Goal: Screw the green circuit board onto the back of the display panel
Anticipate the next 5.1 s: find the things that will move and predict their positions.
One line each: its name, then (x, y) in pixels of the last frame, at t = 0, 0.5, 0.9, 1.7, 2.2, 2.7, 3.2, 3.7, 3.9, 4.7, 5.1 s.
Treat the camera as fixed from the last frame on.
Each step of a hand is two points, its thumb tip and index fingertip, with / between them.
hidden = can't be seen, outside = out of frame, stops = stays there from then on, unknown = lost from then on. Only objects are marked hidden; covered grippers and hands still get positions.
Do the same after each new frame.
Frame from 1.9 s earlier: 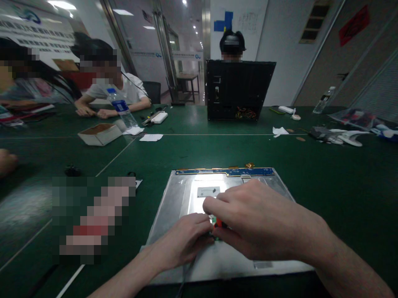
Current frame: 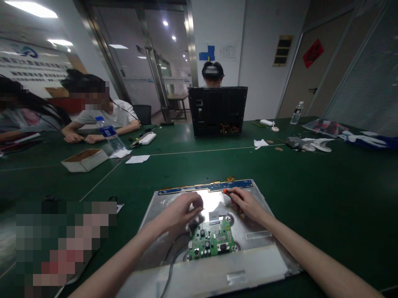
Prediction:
orange and black screwdriver: (225, 191) (225, 190) (223, 190) (240, 174) (231, 191) (225, 194) (224, 194) (221, 195) (220, 194) (217, 193) (220, 193)
small dark screw: (203, 208) hidden hidden (226, 217) (225, 216) stops
left hand: (157, 210)/(157, 213) (178, 219)/(180, 219) (178, 221)/(181, 222) stops
right hand: (185, 196)/(181, 197) (184, 195)/(181, 197) (184, 195)/(181, 196) (201, 167)/(206, 169) (190, 192)/(194, 181) (186, 194)/(187, 185) (188, 196)/(185, 182) (184, 199)/(184, 183) (183, 200)/(182, 183) (184, 198)/(181, 180) (184, 198)/(185, 181)

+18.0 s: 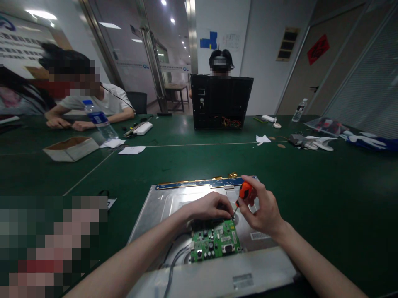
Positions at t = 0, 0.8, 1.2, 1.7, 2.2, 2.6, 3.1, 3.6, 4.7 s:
right hand: (197, 200)/(197, 180) (193, 201)/(193, 184) (196, 201)/(194, 182) (193, 200)/(195, 183) (196, 200)/(197, 184) (185, 181)/(195, 191) (194, 208)/(190, 197) (195, 201)/(190, 193) (190, 199)/(188, 190)

